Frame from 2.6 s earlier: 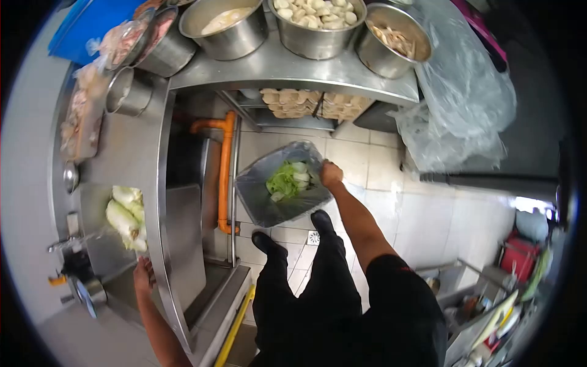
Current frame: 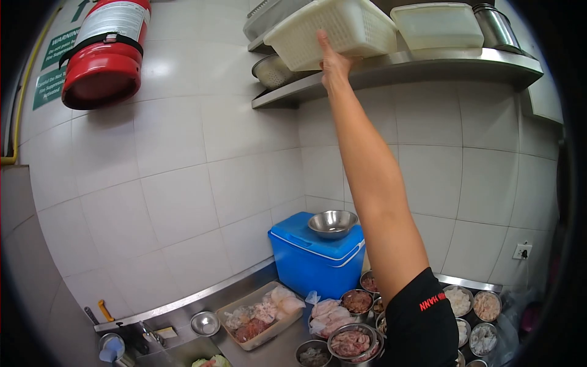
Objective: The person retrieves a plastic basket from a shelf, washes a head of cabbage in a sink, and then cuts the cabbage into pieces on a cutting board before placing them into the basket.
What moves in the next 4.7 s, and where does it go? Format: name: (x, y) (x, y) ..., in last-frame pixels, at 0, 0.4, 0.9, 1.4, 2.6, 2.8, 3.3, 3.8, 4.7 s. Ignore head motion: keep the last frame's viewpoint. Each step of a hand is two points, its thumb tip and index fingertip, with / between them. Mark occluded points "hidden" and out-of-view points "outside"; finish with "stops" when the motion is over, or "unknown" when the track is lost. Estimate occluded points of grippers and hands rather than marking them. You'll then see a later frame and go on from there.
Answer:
cream perforated plastic basket: hidden (320, 25) (320, 65) (264, 340) outside outside outside outside outside
white perforated plastic basket: hidden (322, 36) (323, 86) (276, 351) outside outside outside outside outside

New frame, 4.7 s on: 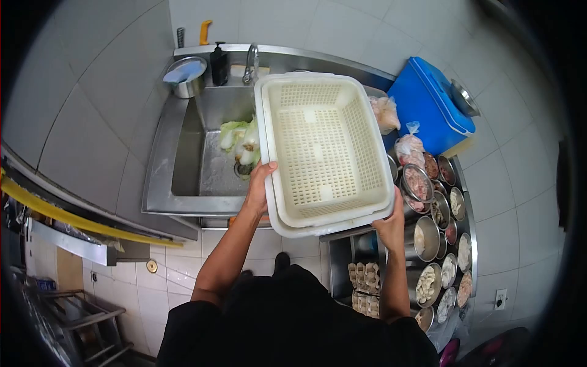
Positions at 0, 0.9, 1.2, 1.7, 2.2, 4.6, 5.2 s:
cream perforated plastic basket: (324, 151) (309, 223) (310, 223) (313, 220) (305, 199) hidden hidden
white perforated plastic basket: (323, 161) (306, 230) (309, 232) (309, 229) (304, 212) (303, 144) (360, 237)
left hand: (273, 165)/(282, 155) (255, 219)/(277, 218) (249, 217)/(277, 216) (242, 215)/(267, 209) (224, 195)/(252, 187) (272, 201)/(261, 170) (376, 305)/(335, 283)
right hand: (371, 215)/(392, 184) (359, 268)/(364, 268) (361, 263)/(372, 261) (366, 254)/(378, 232) (333, 274)/(350, 257) unknown

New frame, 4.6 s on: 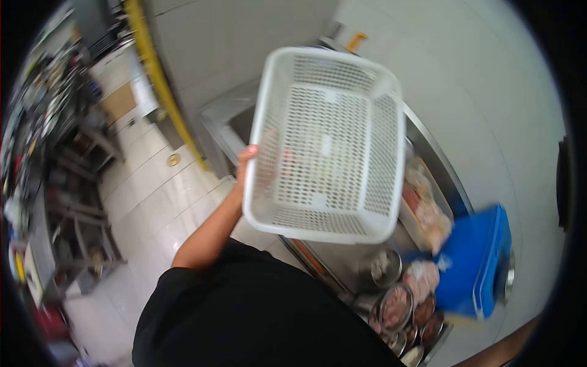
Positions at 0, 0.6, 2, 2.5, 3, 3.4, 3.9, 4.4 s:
white perforated plastic basket: (326, 145) (247, 164) hidden hidden hidden hidden hidden hidden
stained rectangular cutting board: hidden hidden hidden (30, 282) (30, 281) (33, 281) (40, 272) (52, 255)
left hand: (256, 148)/(281, 135) (196, 286)/(205, 229) unknown

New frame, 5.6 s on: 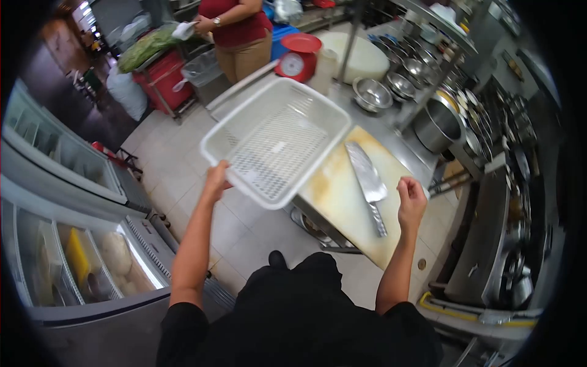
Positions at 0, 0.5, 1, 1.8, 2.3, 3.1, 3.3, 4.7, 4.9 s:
white perforated plastic basket: (277, 144) (305, 127) stops
orange-handled chef's knife: hidden hidden hidden hidden hidden hidden hidden (373, 17) (339, 10)
left hand: (227, 163)/(233, 165) (219, 169)/(228, 180) (165, 159)/(166, 167) (179, 86)/(184, 81) (229, 74)/(229, 75) (362, 32)/(363, 30) (375, 33)/(379, 30) (371, 12)/(374, 13) unknown
right hand: (402, 183)/(401, 181) (261, 180)/(280, 186) (167, 100)/(179, 92) (227, 2)/(227, 4) outside (411, 11)/(412, 12) (421, 7)/(419, 9) (371, 15)/(373, 18) unknown

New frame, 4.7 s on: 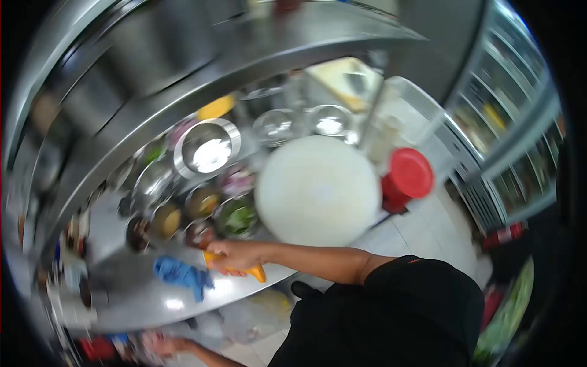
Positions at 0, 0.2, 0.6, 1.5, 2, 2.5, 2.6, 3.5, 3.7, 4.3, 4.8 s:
white perforated plastic basket: (411, 115) (411, 115) (411, 115) (419, 105) (422, 113) (422, 113) (422, 113) (422, 113) (422, 113) (422, 113) hidden
steel cleaver with metal handle: (356, 83) (356, 83) (356, 83) (356, 83) (356, 83) (352, 86) (348, 90) (329, 101) (309, 156) hidden hidden
orange-handled chef's knife: (213, 260) (336, 250) (494, 200) (469, 111) (436, 77) (410, 67) (405, 64) (350, 45) (339, 49) (334, 51) (328, 35)

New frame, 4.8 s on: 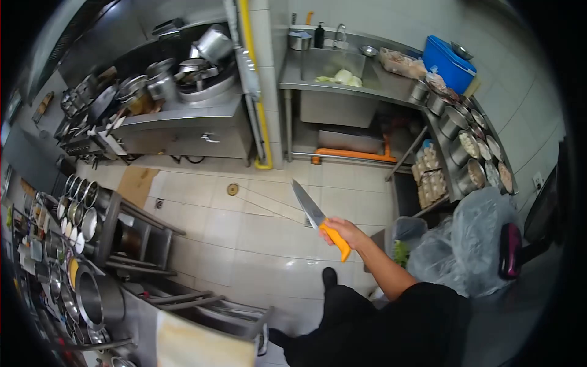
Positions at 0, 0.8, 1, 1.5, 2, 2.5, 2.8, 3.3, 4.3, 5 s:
orange-handled chef's knife: (318, 218) (357, 65) (352, 62) (335, 55) (342, 56) (350, 60) (359, 59) (353, 60) (344, 56) (358, 58)
left hand: (102, 363)/(93, 357) (294, 86)/(294, 89) (322, 64)/(322, 67) (339, 59)/(340, 62) (343, 61)/(343, 63) (348, 62)/(348, 64) (344, 58)/(344, 61) (326, 62)/(324, 66) (340, 61)/(340, 62) (331, 69)/(329, 69)
right hand: (326, 222)/(323, 226) (361, 68)/(359, 67) (355, 63)/(354, 63) (341, 55)/(338, 56) (348, 60)/(348, 56) (356, 65)/(356, 61) (365, 64)/(366, 60) (363, 64)/(362, 62) (351, 63)/(349, 59) (368, 63)/(365, 61)

